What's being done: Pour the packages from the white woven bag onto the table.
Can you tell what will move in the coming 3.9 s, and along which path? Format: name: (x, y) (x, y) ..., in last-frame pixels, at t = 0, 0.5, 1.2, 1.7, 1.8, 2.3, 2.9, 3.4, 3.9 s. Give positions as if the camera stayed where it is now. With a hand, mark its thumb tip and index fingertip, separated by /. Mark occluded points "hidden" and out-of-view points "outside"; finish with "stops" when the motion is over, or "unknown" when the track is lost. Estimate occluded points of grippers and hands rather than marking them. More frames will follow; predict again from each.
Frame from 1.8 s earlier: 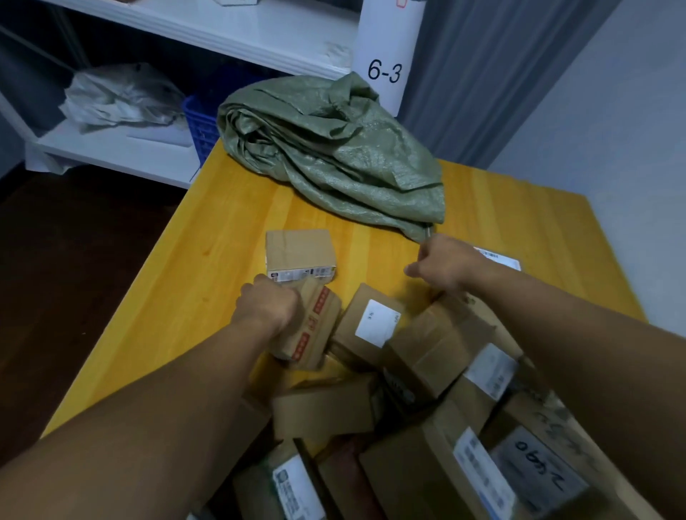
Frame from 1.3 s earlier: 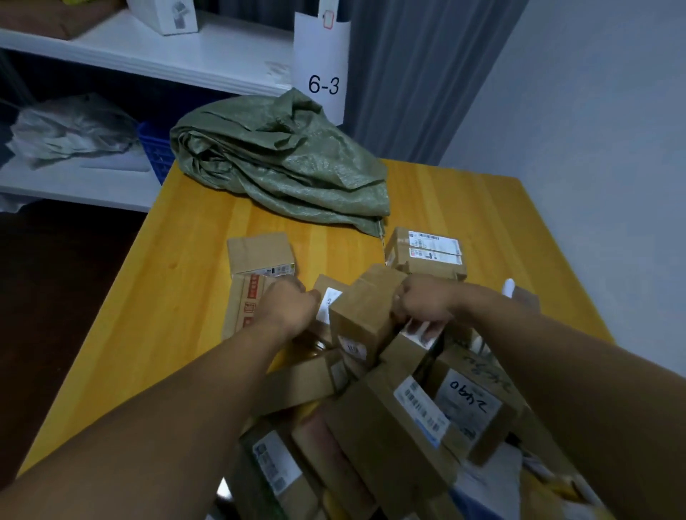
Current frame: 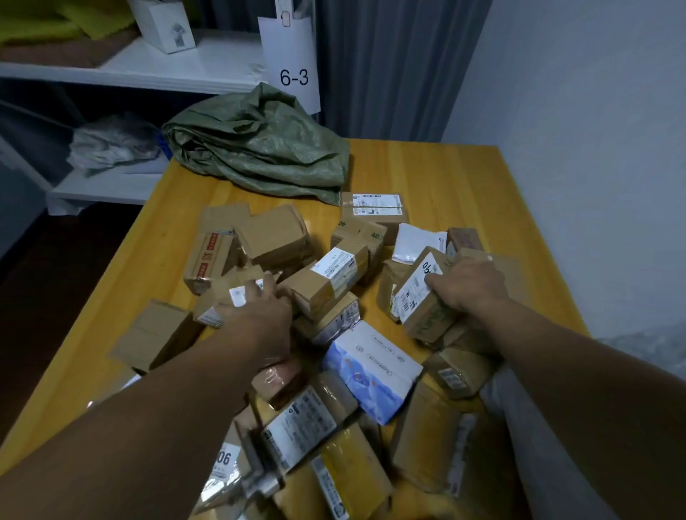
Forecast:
box with green runben lettering: (427, 295) (397, 314) (418, 318) stops
box with yellow tape: (349, 474) (349, 474) (349, 474) (351, 468) (358, 468) (378, 315) (392, 284) stops
box labeled 3006: (228, 466) (228, 466) (228, 466) (236, 480) (235, 477) (291, 323) (309, 326) (296, 313) (296, 313)
small taped box with white label: hidden outside outside outside outside outside outside outside (375, 486)
wide box with white and blue label: (238, 295) (210, 290) (190, 300) stops
left hand: (280, 344)/(285, 293) (236, 324)/(242, 276) (315, 378)/(314, 342) (247, 488)/(262, 413) (245, 480)/(256, 415) (263, 328)/(246, 307) (297, 375)/(279, 337) (279, 506)/(266, 449) outside/(255, 459)
right hand: (424, 272)/(454, 268) (411, 301)/(418, 297) (371, 475)/(402, 432) (329, 487)/(373, 422) (335, 462)/(373, 421) (379, 320)/(396, 321) (392, 447)/(407, 450) outside (365, 512)/(383, 478)

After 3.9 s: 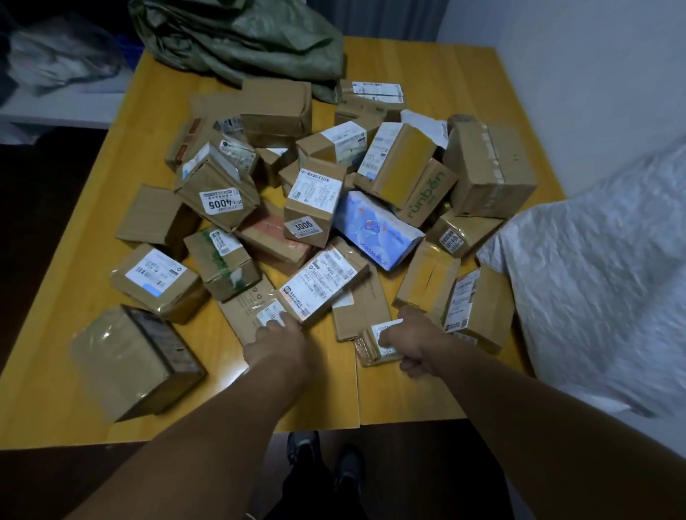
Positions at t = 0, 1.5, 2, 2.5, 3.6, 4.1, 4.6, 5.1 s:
small taped box with white label: (386, 340) (381, 263) (400, 274) (394, 254) (386, 242) stops
glossy tape-wrapped box: (137, 360) (137, 360) (137, 360) (137, 360) hidden (169, 368) (181, 376) (238, 240)
brown box with side label: (479, 307) (479, 307) (465, 291) (453, 278) (447, 259) stops
box with reddish tape: (273, 236) (259, 211) (257, 215) (257, 215) (267, 208) (253, 208) stops
flat box with large shipping label: (322, 281) (322, 281) (322, 281) (322, 281) (320, 245) stops
left hand: (310, 362)/(279, 313) (259, 229)/(253, 215) (374, 261)/(365, 232) (393, 258)/(376, 233) (257, 228)/(232, 196) (103, 295)/(85, 293) (119, 302)/(110, 320) (156, 123)/(142, 152)
right hand: (385, 339)/(397, 321) (393, 248)/(397, 242) unknown

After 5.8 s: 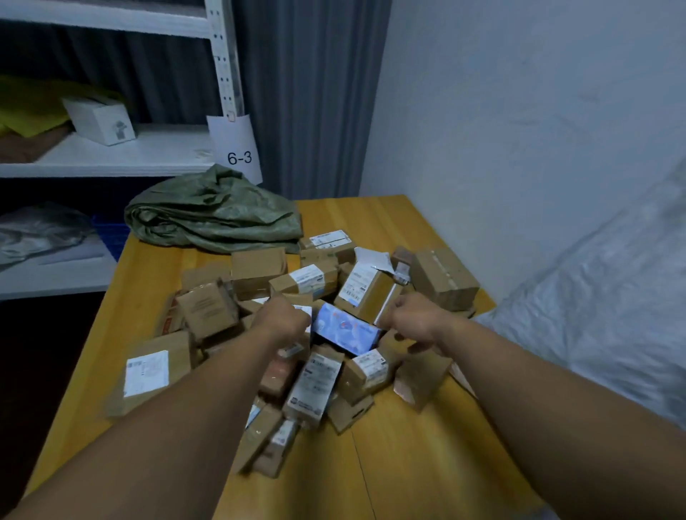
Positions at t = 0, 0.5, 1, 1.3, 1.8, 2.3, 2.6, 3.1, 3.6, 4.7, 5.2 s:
white and pink woven bag: (606, 311) (606, 311) (656, 354) (635, 344) (614, 315) (521, 276) (436, 272) (402, 262) (385, 255) (369, 253) (406, 256)
left hand: (304, 318)/(296, 314) (456, 281)/(438, 266) (529, 284)/(497, 265) (525, 286)/(496, 264) (525, 290)/(521, 283) (385, 291)/(383, 299) (294, 266)/(286, 302) (249, 307)/(272, 324) (234, 302)/(268, 316) (281, 190)/(273, 193) (350, 160)/(336, 158)
right hand: (379, 323)/(385, 327) (562, 252)/(563, 240) (636, 283)/(626, 279) (638, 238)/(609, 233) outside/(659, 169) (603, 105)/(577, 93) (505, 91)/(484, 84) (425, 59)/(413, 60) (430, 35)/(414, 40) (450, 190)/(446, 193) (465, 206)/(433, 181)

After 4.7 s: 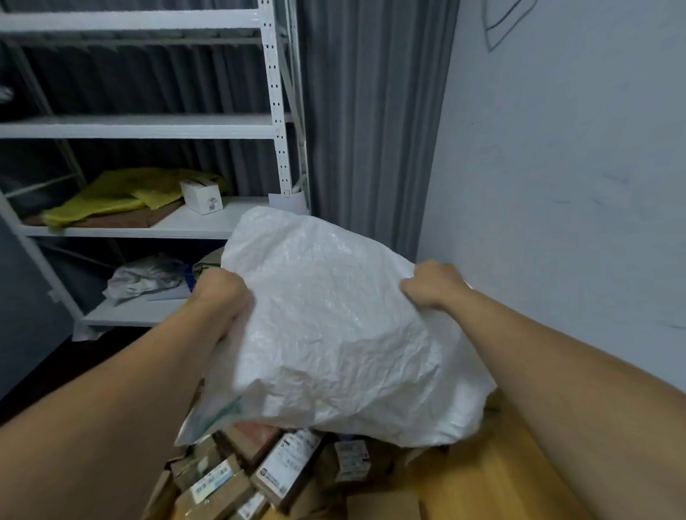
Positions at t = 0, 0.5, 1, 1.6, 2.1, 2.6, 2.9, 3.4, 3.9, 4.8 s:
white and pink woven bag: (343, 332) (379, 341) (356, 351) (289, 376) (291, 388) (308, 364) (314, 368) (320, 362) (331, 350) (337, 338)
left hand: (237, 276)/(238, 276) (292, 254)/(290, 250) (263, 232)/(266, 228) unknown
right hand: (406, 282)/(413, 282) (397, 303)/(380, 274) (385, 328)/(356, 275) (297, 384)/(283, 316) (339, 298)/(334, 310) (311, 221)/(300, 222) (334, 249)/(322, 259) (347, 241)/(348, 246) stops

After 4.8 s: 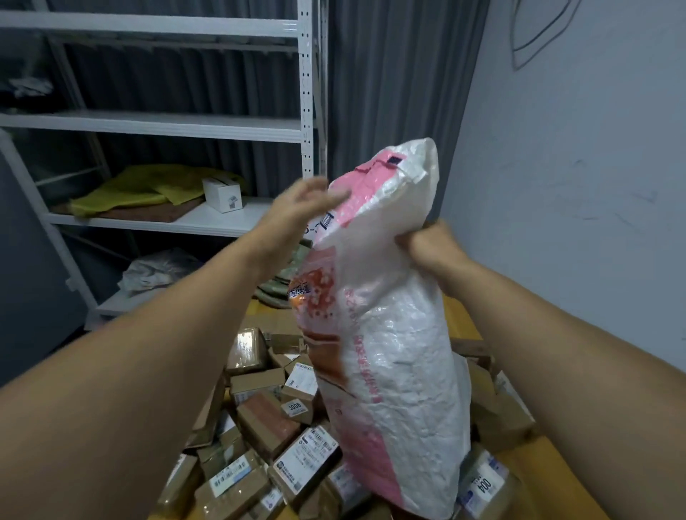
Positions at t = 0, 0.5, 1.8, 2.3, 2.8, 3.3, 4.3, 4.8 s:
white and pink woven bag: (381, 332) (373, 315) (351, 275) (358, 240) (389, 261) (386, 270) (412, 245) (418, 266)
left hand: (356, 216)/(341, 199) (337, 195)/(343, 212) (303, 190)/(298, 211) (264, 176)/(277, 193) (344, 242)/(362, 262) (343, 246)/(363, 264) (339, 245)/(350, 258) (336, 265)/(330, 270)
right hand: (397, 241)/(396, 243) (381, 227)/(390, 227) (375, 248)/(380, 238) (412, 238)/(411, 235) (425, 264)/(416, 259) (428, 271)/(419, 265) (465, 230)/(449, 214) (465, 239)/(453, 222)

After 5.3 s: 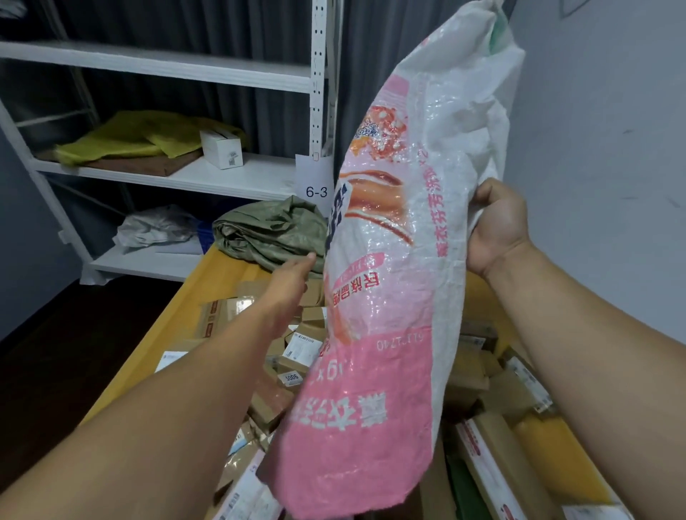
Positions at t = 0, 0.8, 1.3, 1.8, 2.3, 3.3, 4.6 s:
white and pink woven bag: (391, 268) (360, 322) (381, 345) (385, 335) (392, 311) (382, 176) (284, 152)
left hand: (316, 249)/(318, 260) (269, 269)/(272, 268) (283, 277)/(272, 264) (250, 231)/(245, 249) (261, 193)/(241, 195) (262, 211)/(243, 201) (234, 176)/(227, 171)
right hand: (460, 199)/(444, 174) (455, 250)/(446, 244) (429, 271)/(439, 277) (488, 250)/(484, 266) (516, 238)/(526, 232) (488, 195)/(515, 187) (344, 180)/(355, 172)

